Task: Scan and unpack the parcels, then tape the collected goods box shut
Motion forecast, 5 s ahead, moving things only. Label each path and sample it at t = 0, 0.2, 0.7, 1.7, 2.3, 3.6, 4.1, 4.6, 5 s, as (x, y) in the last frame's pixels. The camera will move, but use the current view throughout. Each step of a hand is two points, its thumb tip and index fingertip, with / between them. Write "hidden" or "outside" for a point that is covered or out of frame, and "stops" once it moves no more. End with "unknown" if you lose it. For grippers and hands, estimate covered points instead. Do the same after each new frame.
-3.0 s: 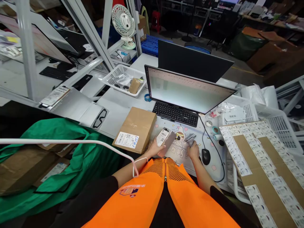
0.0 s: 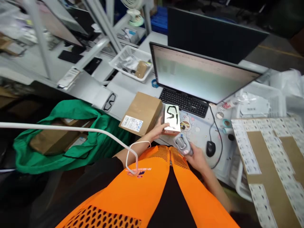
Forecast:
gray barcode scanner: (183, 144) (201, 134) (198, 132) (194, 130) (194, 130) (170, 128) (132, 125) (189, 133) (194, 132)
white box with glasses picture: (172, 119) (150, 108) (97, 94) stops
left hand: (171, 123)/(163, 116) (143, 120)/(137, 103) (95, 103)/(86, 90) (134, 118)/(128, 108) (132, 124)/(121, 124) (121, 123)/(124, 118) (120, 124)/(125, 121) (123, 117)/(125, 114) (133, 122)/(121, 115)
right hand: (184, 153)/(183, 147) (195, 141)/(197, 140) unknown

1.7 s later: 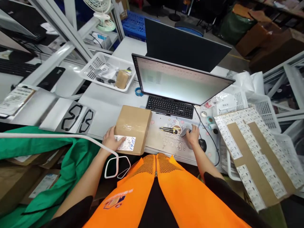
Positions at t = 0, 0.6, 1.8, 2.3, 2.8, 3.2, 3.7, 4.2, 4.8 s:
gray barcode scanner: (186, 132) (186, 133) (170, 141) (128, 146) (183, 137) (187, 135) (185, 138) stops
brown cardboard parcel with label: (133, 129) (132, 130) (132, 130) (131, 128) (131, 131) (132, 129) (131, 130) (131, 131) (127, 135)
left hand: (124, 136)/(114, 125) (123, 143)/(109, 146) (109, 145)/(111, 138) (108, 146)/(112, 141) (111, 138)/(112, 134) (124, 141)/(106, 136) (117, 142)/(120, 140) (116, 144)/(114, 142) (105, 148)/(104, 146)
right hand: (187, 129)/(191, 124) (179, 118)/(179, 114) (170, 150)/(174, 150) (132, 154)/(134, 146) (182, 142)/(187, 139) (189, 134)/(192, 133) (182, 119)/(183, 115) (177, 115)/(178, 110) (139, 114)/(142, 108)

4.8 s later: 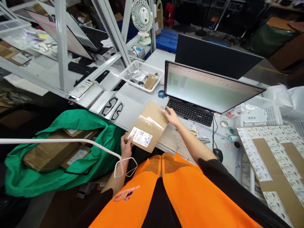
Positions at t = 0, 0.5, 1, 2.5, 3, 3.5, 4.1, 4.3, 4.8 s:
brown cardboard parcel with label: (149, 126) (149, 124) (151, 125) (152, 127) (152, 127) (153, 128) (156, 128) (160, 125) (159, 127)
yellow and black utility knife: (184, 133) (184, 133) (184, 133) (176, 147) (179, 146) (185, 139) (182, 139) (183, 140) (183, 148)
left hand: (130, 133)/(128, 132) (139, 119)/(135, 113) (142, 115)/(138, 110) (142, 113)/(140, 113) unknown
right hand: (162, 110)/(164, 106) (187, 143)/(188, 141) (195, 143)/(203, 140) (173, 154)/(172, 147) (175, 147)/(177, 140) (179, 136)/(183, 131) (178, 136)/(180, 128) (178, 138)/(180, 129) (178, 150)/(178, 139)

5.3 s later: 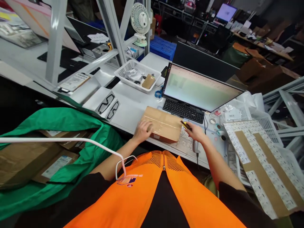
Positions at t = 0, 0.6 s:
yellow and black utility knife: (187, 126) (152, 119)
left hand: (152, 127)/(153, 123) (156, 134)/(156, 128)
right hand: (185, 129)/(183, 122) (154, 120)/(152, 118)

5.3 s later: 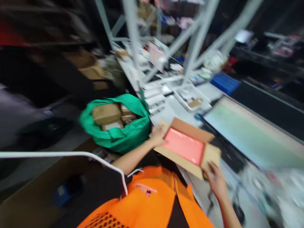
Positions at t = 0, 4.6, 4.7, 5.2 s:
pink product box: (184, 146) hidden hidden (196, 164)
left hand: (168, 142)/(166, 134) outside outside outside/(183, 212)

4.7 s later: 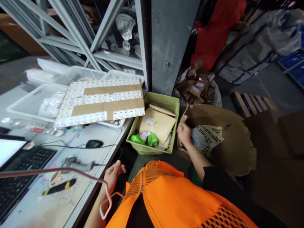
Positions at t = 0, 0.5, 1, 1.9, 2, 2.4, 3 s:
gray barcode scanner: (76, 164) (76, 164) (76, 164) outside outside outside (53, 179)
left hand: (121, 161)/(124, 168) (89, 212)/(96, 216) outside outside unknown
right hand: (179, 126)/(177, 130) (176, 120)/(176, 119) (101, 161)/(109, 158) unknown

